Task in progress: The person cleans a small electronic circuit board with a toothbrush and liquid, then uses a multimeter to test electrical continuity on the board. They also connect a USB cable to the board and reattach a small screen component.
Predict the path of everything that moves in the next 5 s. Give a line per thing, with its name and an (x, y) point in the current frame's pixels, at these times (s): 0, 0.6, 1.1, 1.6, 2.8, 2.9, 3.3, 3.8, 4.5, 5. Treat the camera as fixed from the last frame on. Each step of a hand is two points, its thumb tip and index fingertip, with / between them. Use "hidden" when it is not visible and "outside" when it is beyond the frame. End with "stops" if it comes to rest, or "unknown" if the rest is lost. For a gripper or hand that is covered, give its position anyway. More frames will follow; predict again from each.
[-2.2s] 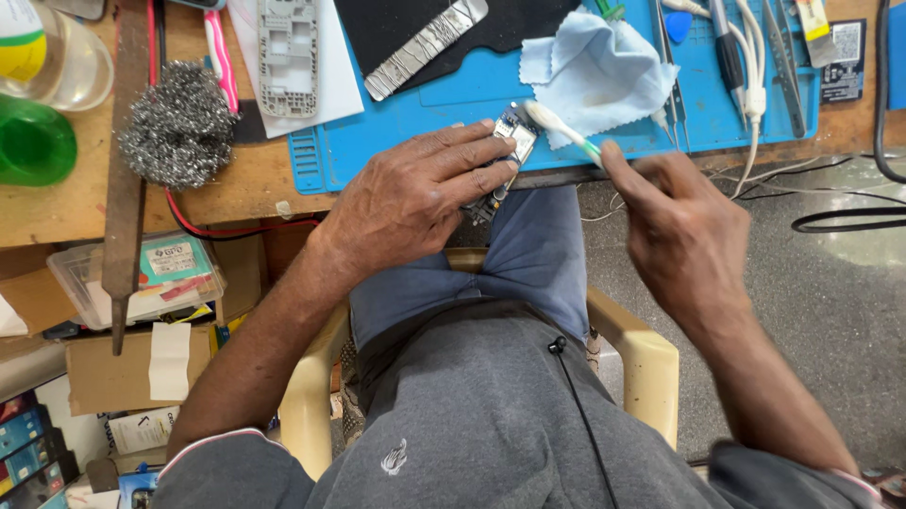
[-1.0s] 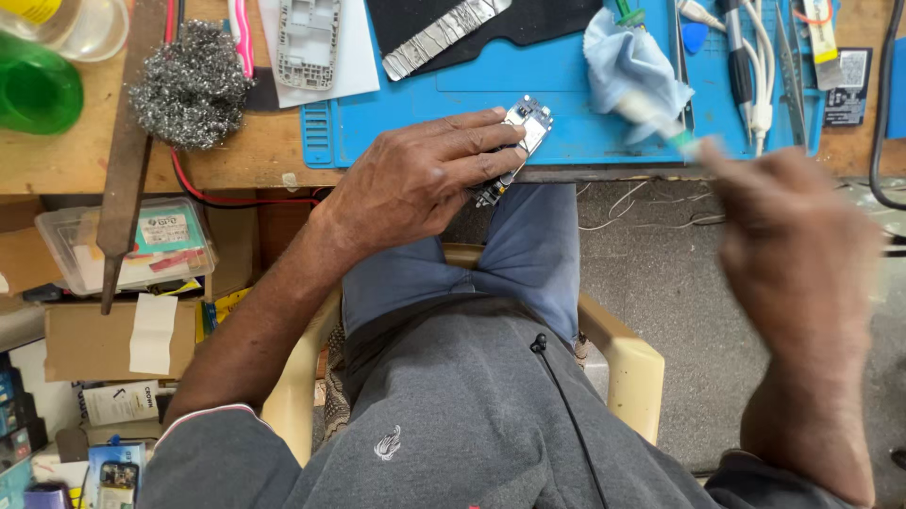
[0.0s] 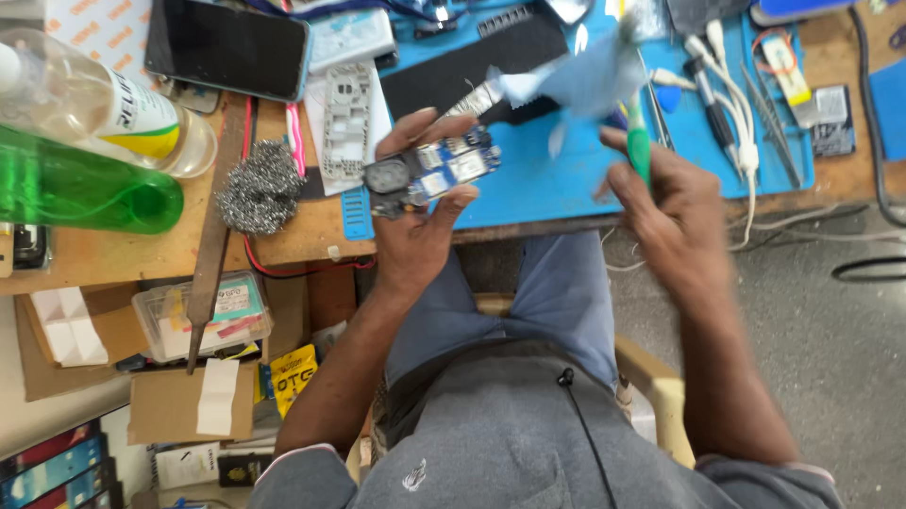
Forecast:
small blue phone circuit board with screen: (432, 171) (503, 112) (466, 164) (465, 168) (371, 139) (366, 140) (400, 246) (444, 258) (385, 189) (400, 196)
green and white toothbrush: (636, 120) (810, 151) (593, 105) (581, 103) stops
light blue cleaning cloth: (580, 82) (563, 144) stops
left hand: (477, 194)/(433, 124) (522, 112)/(521, 93) (514, 194)/(476, 131) (517, 190)/(472, 134) (406, 159)/(363, 94) (392, 161)/(353, 94) (420, 268)/(392, 195) (457, 268)/(447, 215) (381, 217)/(394, 154) (380, 221)/(408, 158)
right hand: (606, 169)/(602, 131) (773, 181)/(765, 166) (585, 156)/(592, 124) (596, 160)/(605, 115) (803, 270)/(770, 289) (796, 271)/(776, 273) (697, 240)/(704, 224) (700, 249)/(726, 247) (794, 164)/(808, 119) (740, 101)/(738, 65)

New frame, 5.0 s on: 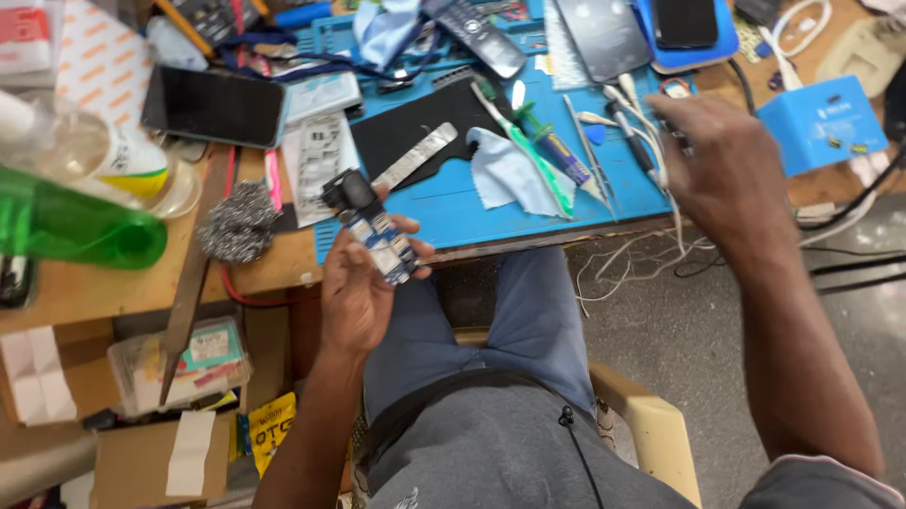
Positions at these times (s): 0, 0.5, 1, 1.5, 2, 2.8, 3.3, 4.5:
small blue phone circuit board with screen: (371, 229) (341, 242) (358, 242) (393, 183) (399, 186) (414, 189) (419, 185) (433, 193)
flat black phone battery with worn label: hidden hidden (519, 3) hidden hidden (445, 159) (459, 167) (439, 195)
black keypad phone: (478, 34) (478, 34) (478, 34) (506, 37) (536, 39) stops
left hand: (352, 250)/(378, 196) (323, 259)/(355, 212) (337, 257)/(369, 213) (370, 194)/(400, 162) (401, 197)/(414, 165) (407, 203)/(430, 174) (404, 200)/(432, 170) (405, 197)/(446, 176)
right hand: (662, 136)/(654, 107) (498, 62)/(501, 6) (535, 32)/outside unknown

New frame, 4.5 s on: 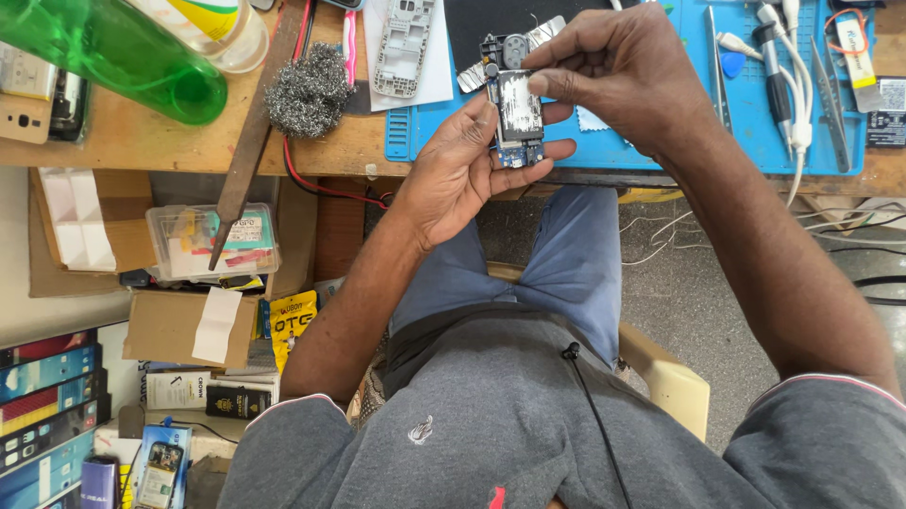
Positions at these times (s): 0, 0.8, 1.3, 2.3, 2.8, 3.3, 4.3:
small blue phone circuit board with screen: (515, 103) (524, 108) (529, 112) (544, 98) (567, 57) (481, 83) (460, 155)
flat black phone battery with worn label: (520, 107) (526, 113) (530, 117) (548, 116) hidden hidden hidden
left hand: (485, 101)/(532, 86) (493, 115)/(539, 97) (498, 118)/(547, 99) (536, 127)/(553, 97) (564, 111)/(548, 60) (495, 118)/(486, 104) (479, 186)/(464, 162)
right hand: (533, 86)/(529, 62) (544, 135)/(542, 75) (549, 160)/(545, 79) (555, 184)/(565, 77) (563, 110)/(576, 69) (573, 194)/(590, 154) (696, 290)/(701, 295)

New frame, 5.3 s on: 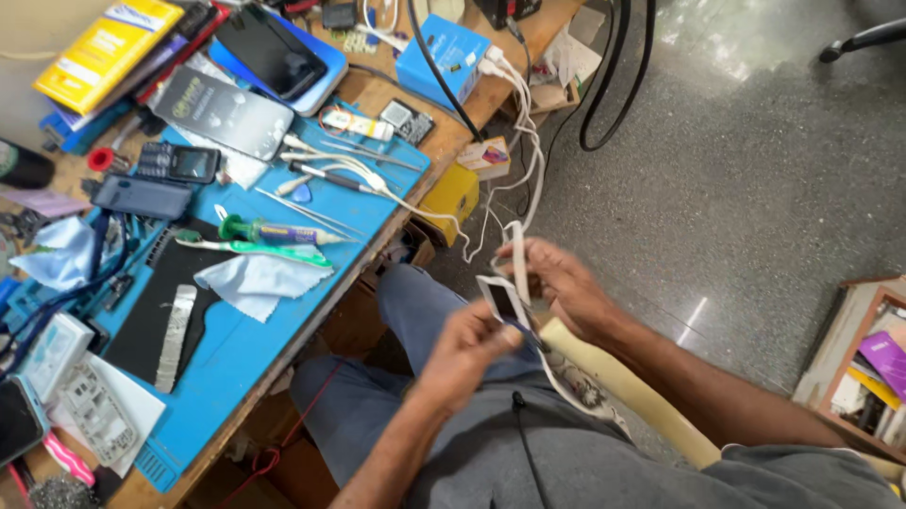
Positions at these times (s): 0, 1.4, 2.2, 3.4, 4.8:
small blue phone circuit board with screen: (510, 311) (331, 368) (429, 338) (220, 369) (226, 341)
flat white USB cable: (520, 257) (347, 322) (553, 258) (398, 330) (299, 332)
left hand: (517, 336)/(526, 320) (357, 376)/(349, 353) (438, 348)/(433, 330) (260, 366)/(262, 357) (227, 346)/(237, 331)
right hand: (532, 252)/(499, 267) (515, 184)/(508, 169) (622, 261)/(612, 261) (542, 331)/(526, 332) (296, 337)/(278, 325)

